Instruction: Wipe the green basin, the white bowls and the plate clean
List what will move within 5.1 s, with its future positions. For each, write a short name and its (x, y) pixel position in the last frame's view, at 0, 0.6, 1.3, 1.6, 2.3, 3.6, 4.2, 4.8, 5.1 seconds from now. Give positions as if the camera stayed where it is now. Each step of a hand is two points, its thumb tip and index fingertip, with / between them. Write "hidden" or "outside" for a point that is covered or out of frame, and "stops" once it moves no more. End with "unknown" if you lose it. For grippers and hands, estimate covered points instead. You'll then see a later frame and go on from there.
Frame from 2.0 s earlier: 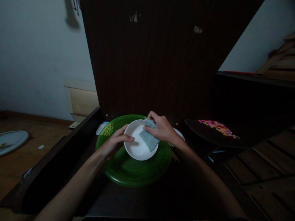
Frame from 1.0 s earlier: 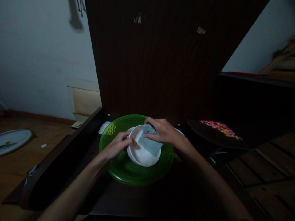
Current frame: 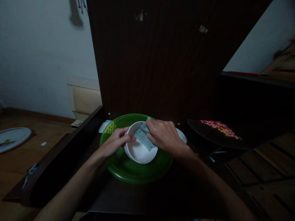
white bowl with flower print: (141, 143) (142, 145) (141, 143) (135, 138) (129, 128) (135, 138) (137, 133) (139, 129) (137, 140)
grey-blue cloth: (145, 137) (140, 146) (140, 156) (145, 133) (149, 127) (146, 135) (150, 130) (154, 129) (148, 134)
left hand: (135, 138)/(138, 136) (141, 140)/(144, 136) (140, 142)/(142, 132) (131, 135)/(133, 128) (121, 125)/(129, 121) (136, 144)/(134, 141) (136, 142)/(135, 132) (130, 130)/(130, 128) (137, 139)/(135, 136)
right hand: (149, 131)/(147, 128) (139, 134)/(135, 136) (143, 151)/(141, 151) (150, 131)/(147, 131) (151, 125)/(151, 118) (149, 119)/(152, 130) (148, 114)/(151, 124) (153, 114)/(151, 119) (143, 119)/(146, 127)

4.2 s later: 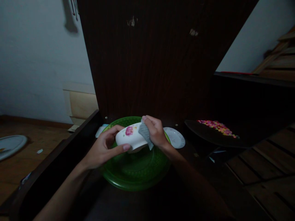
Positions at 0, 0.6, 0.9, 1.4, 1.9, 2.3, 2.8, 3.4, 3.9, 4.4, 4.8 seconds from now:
white bowl with flower print: (132, 138) (134, 133) (133, 144) (131, 133) (132, 142) (129, 136) (132, 141) (135, 145) (130, 138) (132, 143) (130, 135)
grey-blue cloth: (146, 134) (150, 132) (144, 138) (149, 135) (146, 132) (146, 133) (144, 127) (144, 130) (144, 128) (141, 125) (147, 126)
left hand: (131, 146)/(130, 136) (124, 135)/(125, 132) (132, 143)/(131, 140) (121, 131)/(123, 130) (128, 141)/(129, 132) (118, 131)/(121, 127) (128, 134)/(127, 129) (131, 137)/(132, 132) (120, 130)/(122, 129) (125, 131)/(127, 127) (120, 131)/(120, 130)
right hand: (143, 117)/(147, 128) (149, 117)/(147, 122) (139, 123)/(142, 131) (150, 121)/(146, 123) (141, 120)/(142, 127) (147, 120)/(142, 124) (140, 119)/(139, 125) (137, 119)/(137, 126) (143, 121)/(140, 120) (141, 120)/(135, 118) (147, 118)/(142, 118)

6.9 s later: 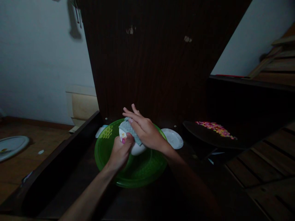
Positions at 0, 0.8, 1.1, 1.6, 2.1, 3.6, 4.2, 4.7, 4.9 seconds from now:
white bowl with flower print: (126, 131) (134, 141) (131, 139) (129, 142) (123, 141) (133, 134) stops
grey-blue cloth: (130, 130) (140, 130) (144, 133) (143, 129) (139, 132) (163, 133) (162, 136) (155, 141) (152, 141)
right hand: (129, 121)/(119, 113) (138, 126)/(132, 114) (140, 135)/(136, 116) (136, 127)/(134, 117) (131, 130)/(131, 118) (162, 124)/(160, 123) (160, 127)/(158, 127) (146, 134)/(146, 136) (144, 132)/(146, 133)

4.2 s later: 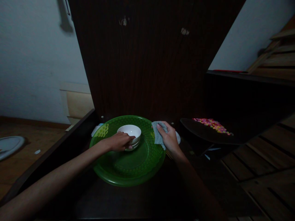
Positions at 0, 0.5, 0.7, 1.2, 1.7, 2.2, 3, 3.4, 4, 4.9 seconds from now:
white bowl with flower print: (130, 133) (129, 133) (129, 133) (127, 134) (121, 136) (117, 137) (109, 137) stops
grey-blue cloth: (159, 133) (152, 139) (149, 139) (148, 141) (144, 141) (142, 139) (185, 149) (188, 149) (192, 149) (168, 144)
white plate with pink pattern: (176, 138) (176, 138) (176, 138) (176, 138) (176, 138) (176, 138) (176, 138) (178, 137) (181, 137) (133, 139)
stack of white bowls: (131, 146) (131, 146) (131, 146) (128, 146) (123, 148) (119, 150) (122, 150) (122, 150) (122, 150) hidden
left hand: (130, 148)/(134, 140) (132, 148)/(136, 142) (133, 136)/(134, 134) (123, 136)/(126, 133) (116, 138)/(123, 136) (112, 136)/(116, 132) (115, 153)/(118, 145) (111, 155)/(114, 151) (112, 150)/(114, 148) (127, 145)/(126, 137)
right hand: (156, 125)/(155, 124) (142, 132)/(142, 133) (141, 130)/(142, 131) (137, 133)/(139, 138) (134, 135)/(136, 139) (133, 133)/(134, 136) (179, 139)/(180, 144) unknown

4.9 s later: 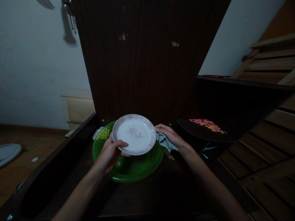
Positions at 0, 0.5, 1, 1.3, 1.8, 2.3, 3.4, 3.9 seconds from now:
grey-blue cloth: (165, 142) (162, 132) (155, 126) (150, 123) (143, 123) (131, 123) (137, 137) (134, 134)
white plate with pink pattern: (134, 134) (130, 136) (129, 137) (130, 139) (133, 141) stops
left hand: (129, 143)/(127, 136) (125, 144)/(124, 139) (125, 146)/(123, 141) (125, 147)/(123, 142) (129, 149)/(128, 145) stops
right hand: (156, 131)/(155, 130) (159, 126)/(158, 125) (154, 119)/(153, 118) (150, 115)/(153, 114) (143, 112)/(147, 113) (141, 127)/(137, 124) (146, 133)/(142, 130) (137, 136)/(137, 137)

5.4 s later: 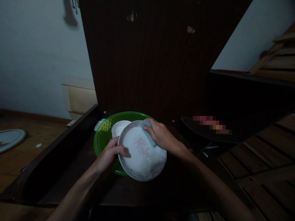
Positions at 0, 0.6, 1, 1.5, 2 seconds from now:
grey-blue cloth: (148, 131) (147, 130) (147, 127) (137, 128) (145, 125)
white plate with pink pattern: (142, 150) (132, 140) (134, 141) (138, 154) (134, 146)
left hand: (126, 152)/(130, 143) (118, 142)/(117, 144) (128, 140)/(127, 132) (134, 140)/(133, 137) (119, 140)/(118, 140)
right hand: (144, 127)/(143, 123) (144, 126)/(146, 129) (146, 123)/(147, 126) (136, 128)/(141, 122) (142, 123)/(149, 121)

